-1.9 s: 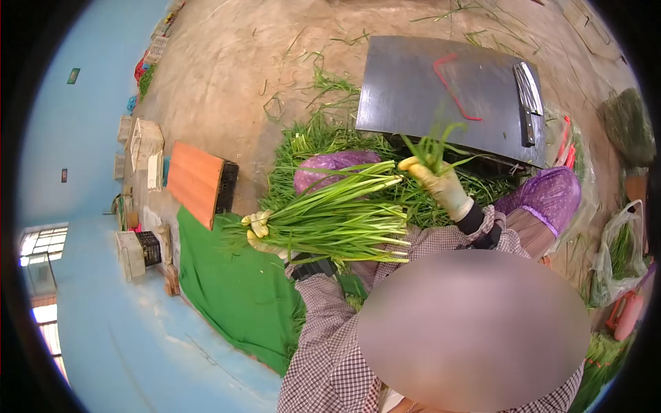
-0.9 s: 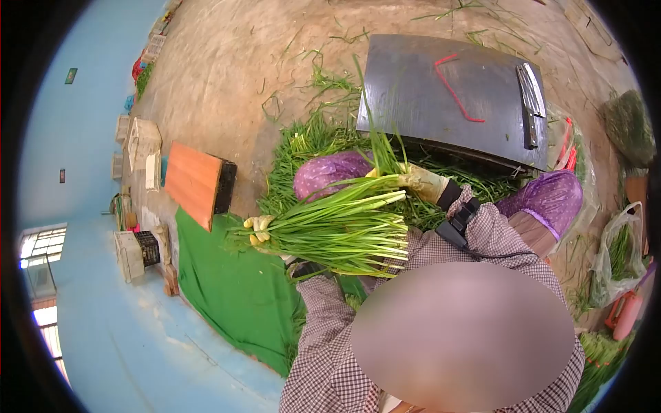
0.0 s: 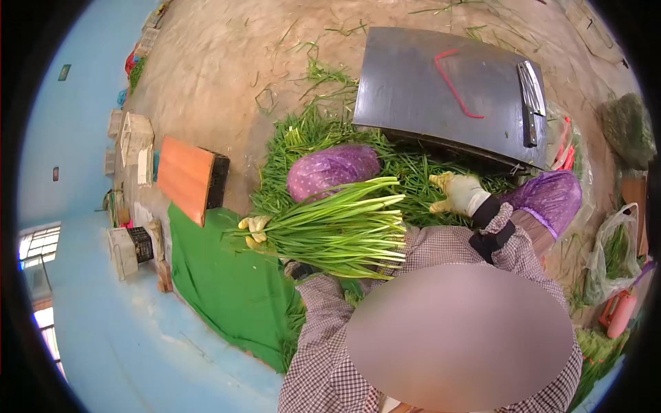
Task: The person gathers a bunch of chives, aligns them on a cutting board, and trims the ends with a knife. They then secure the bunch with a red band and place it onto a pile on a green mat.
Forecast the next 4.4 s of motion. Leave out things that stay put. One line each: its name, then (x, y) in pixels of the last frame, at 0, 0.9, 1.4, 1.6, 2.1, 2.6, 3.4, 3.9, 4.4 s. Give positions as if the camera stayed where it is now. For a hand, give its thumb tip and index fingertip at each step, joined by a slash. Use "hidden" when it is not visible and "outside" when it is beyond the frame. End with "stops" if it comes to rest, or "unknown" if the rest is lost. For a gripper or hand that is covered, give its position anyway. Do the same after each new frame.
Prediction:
bunch of green chives: (328, 227) (330, 228) (327, 225) (327, 223) (328, 220) (322, 223) (313, 226) (315, 224) (319, 220)
right hand: (431, 210)/(436, 179) (411, 199)/(408, 193) (368, 202)/(363, 198) (377, 196)/(379, 188) (408, 194)/(410, 192) (365, 200)/(369, 198) (351, 209)/(356, 202) (352, 205)/(368, 199) (387, 179)/(382, 181)

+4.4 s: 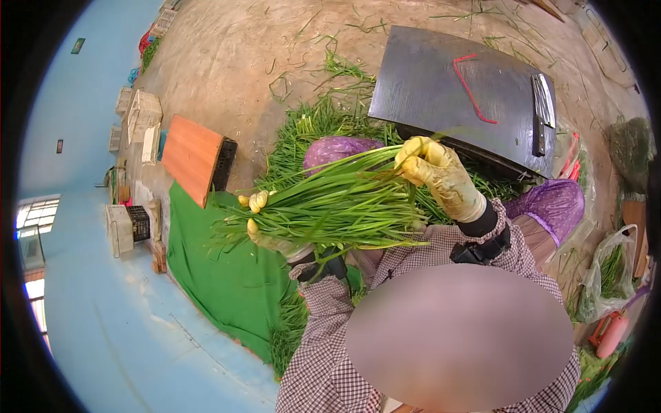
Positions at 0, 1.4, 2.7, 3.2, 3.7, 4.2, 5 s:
left hand: (251, 223)/(243, 198) (263, 208)/(260, 186) (260, 216)/(257, 198) (263, 219)/(255, 202) (262, 219)/(254, 200) (266, 215)/(258, 197) (259, 219)/(260, 206)
right hand: (407, 161)/(402, 163) (391, 184)/(385, 178) (388, 187)/(389, 181) (457, 200)/(463, 194) (402, 177)/(407, 173) (392, 184)/(385, 183) (426, 182)/(418, 192)

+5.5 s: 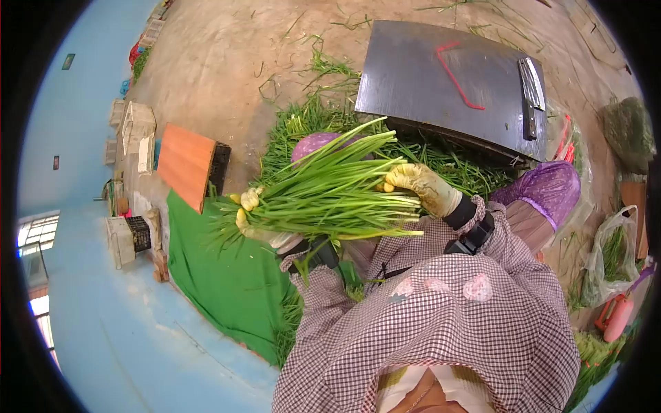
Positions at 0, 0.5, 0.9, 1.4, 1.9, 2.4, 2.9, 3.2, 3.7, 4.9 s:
bunch of green chives: (322, 192) (324, 187) (319, 185) (322, 171) (321, 163) (315, 164) (318, 168) (318, 171) (319, 169) (318, 156)
left hand: (242, 211)/(243, 199) (243, 214)/(241, 204) (235, 204)/(235, 190) (239, 202)/(243, 191) (244, 196)/(251, 183) (242, 198)/(250, 185) (240, 202)/(246, 193) (245, 198)/(253, 192) (240, 197)/(245, 190) (246, 195)/(255, 177)
right hand: (392, 176)/(387, 187) (449, 193)/(448, 177) (396, 194)/(398, 196) (405, 200)/(397, 189) (409, 175)/(400, 174) (382, 167)/(361, 162) (371, 181)/(355, 178) (400, 189)/(389, 199) (401, 191)/(401, 179) (394, 175)/(380, 184)

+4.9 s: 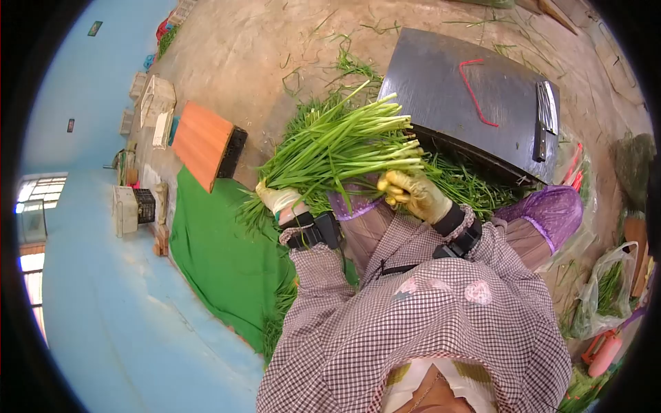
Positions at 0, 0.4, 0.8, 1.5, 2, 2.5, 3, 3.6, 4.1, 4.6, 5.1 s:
right hand: (402, 176)/(388, 183) (459, 215)/(463, 208) (387, 169)/(378, 189) (405, 164)/(410, 152) (447, 190)/(449, 179) (383, 186)/(386, 177) (438, 166)/(437, 167) (399, 176)/(388, 165) (437, 166)/(425, 167) (404, 185)/(396, 184) (415, 189)/(398, 189)

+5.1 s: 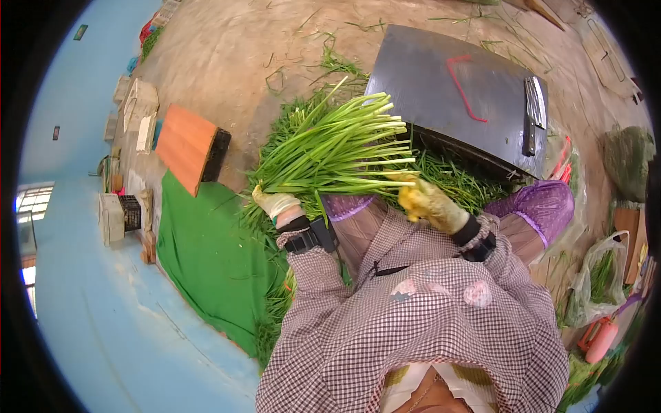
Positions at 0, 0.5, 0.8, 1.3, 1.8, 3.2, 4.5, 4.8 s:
right hand: (409, 188)/(391, 187) (433, 181)/(428, 180) (375, 189)/(377, 184) (443, 192)/(448, 186) (371, 180)/(365, 176) (380, 195)/(378, 194) (417, 186)/(422, 176) (378, 185)/(378, 181)

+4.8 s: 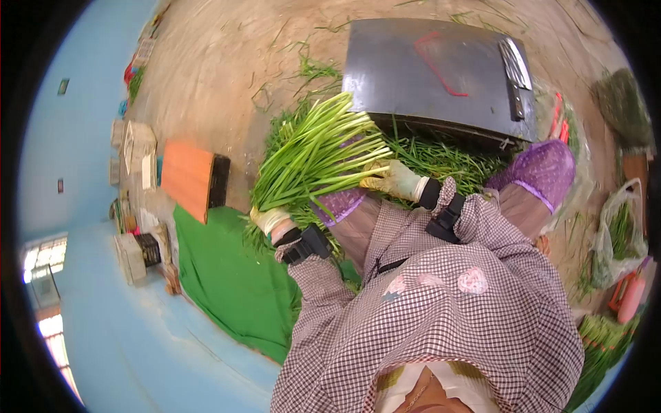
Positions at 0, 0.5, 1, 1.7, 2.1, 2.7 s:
left hand: (254, 198)/(260, 185) (271, 195)/(268, 191) (277, 201)/(271, 199) (279, 199)/(272, 197) (268, 191)/(273, 184) (258, 190)/(262, 179)
right hand: (364, 183)/(365, 179) (410, 171)/(410, 165) (393, 167)/(383, 164) (426, 139)/(421, 138) (497, 135)/(492, 137) (354, 171)/(346, 170)

